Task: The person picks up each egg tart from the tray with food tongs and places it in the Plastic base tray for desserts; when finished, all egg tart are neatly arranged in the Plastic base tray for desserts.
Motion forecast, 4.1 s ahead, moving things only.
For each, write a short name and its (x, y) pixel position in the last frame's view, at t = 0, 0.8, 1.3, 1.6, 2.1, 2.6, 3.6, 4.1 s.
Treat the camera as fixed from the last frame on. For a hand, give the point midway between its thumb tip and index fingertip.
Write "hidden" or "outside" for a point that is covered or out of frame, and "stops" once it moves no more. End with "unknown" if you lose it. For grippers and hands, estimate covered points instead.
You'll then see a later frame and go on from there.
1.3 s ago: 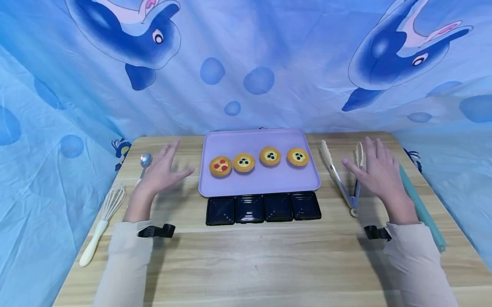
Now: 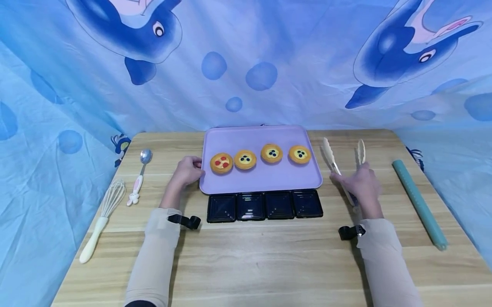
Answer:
food tongs with cream tips: (345, 173) (356, 160) (339, 159) (326, 163) (322, 164) (322, 164) (349, 191) (344, 207)
egg tart with blueberries: (300, 155) (300, 155) (300, 155) (300, 155) (299, 155) (299, 155) (314, 179) (308, 198)
right hand: (345, 173) (355, 166) (337, 164) (330, 166) (325, 168) (324, 167) (353, 195) (347, 212)

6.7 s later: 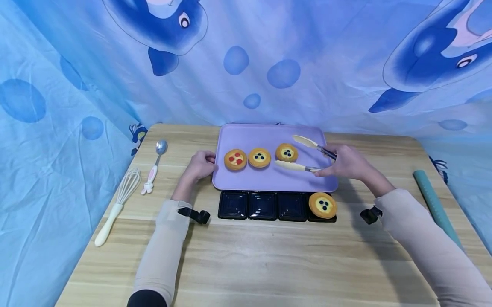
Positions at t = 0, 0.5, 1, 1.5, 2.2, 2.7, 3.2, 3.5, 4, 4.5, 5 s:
food tongs with cream tips: (315, 159) (311, 160) (312, 159) (321, 165) (331, 200) (327, 209) (327, 209) (327, 208) (326, 204) (321, 176) (295, 165)
egg tart with blueberries: (287, 153) (287, 153) (288, 153) (293, 158) (295, 193) (293, 205) stops
right hand: (317, 161) (314, 163) (314, 161) (324, 168) (333, 203) (330, 213) (330, 214) (329, 213) (331, 207) (324, 179) (297, 168)

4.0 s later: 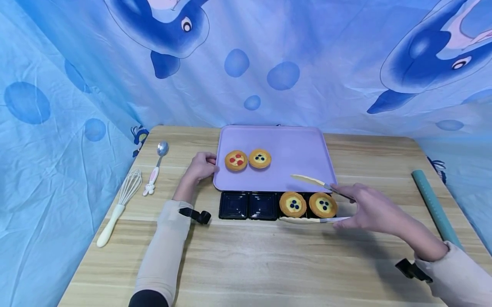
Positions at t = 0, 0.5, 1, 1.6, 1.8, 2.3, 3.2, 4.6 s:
food tongs with cream tips: (326, 204) (320, 175) (295, 166) (287, 164) (285, 164) (286, 163) (301, 186) (294, 201)
egg tart with blueberries: (260, 159) (260, 159) (260, 159) (260, 159) (260, 159) (261, 158) (267, 183) (262, 203)
right hand: (331, 207) (324, 179) (297, 168) (289, 166) (287, 166) (288, 165) (303, 188) (296, 204)

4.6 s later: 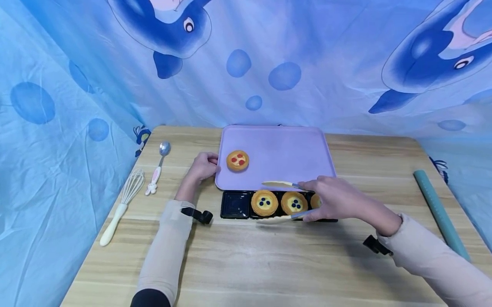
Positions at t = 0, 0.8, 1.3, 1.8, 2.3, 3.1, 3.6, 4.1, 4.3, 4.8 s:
food tongs with cream tips: (296, 201) (295, 173) (273, 154) (265, 160) (261, 162) (265, 160) (264, 183) (262, 197) stops
egg tart with red fruit: (238, 160) (238, 160) (238, 160) (238, 160) (238, 160) (240, 157) (236, 183) (234, 201) stops
right hand: (298, 204) (297, 175) (273, 155) (263, 161) (260, 164) (265, 162) (266, 185) (262, 199) stops

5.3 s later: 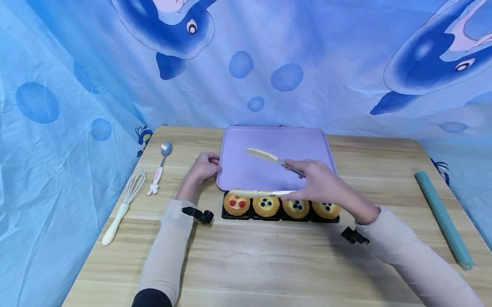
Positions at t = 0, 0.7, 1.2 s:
food tongs with cream tips: (280, 177) (371, 167) (373, 173)
right hand: (280, 180) (370, 170) (373, 184)

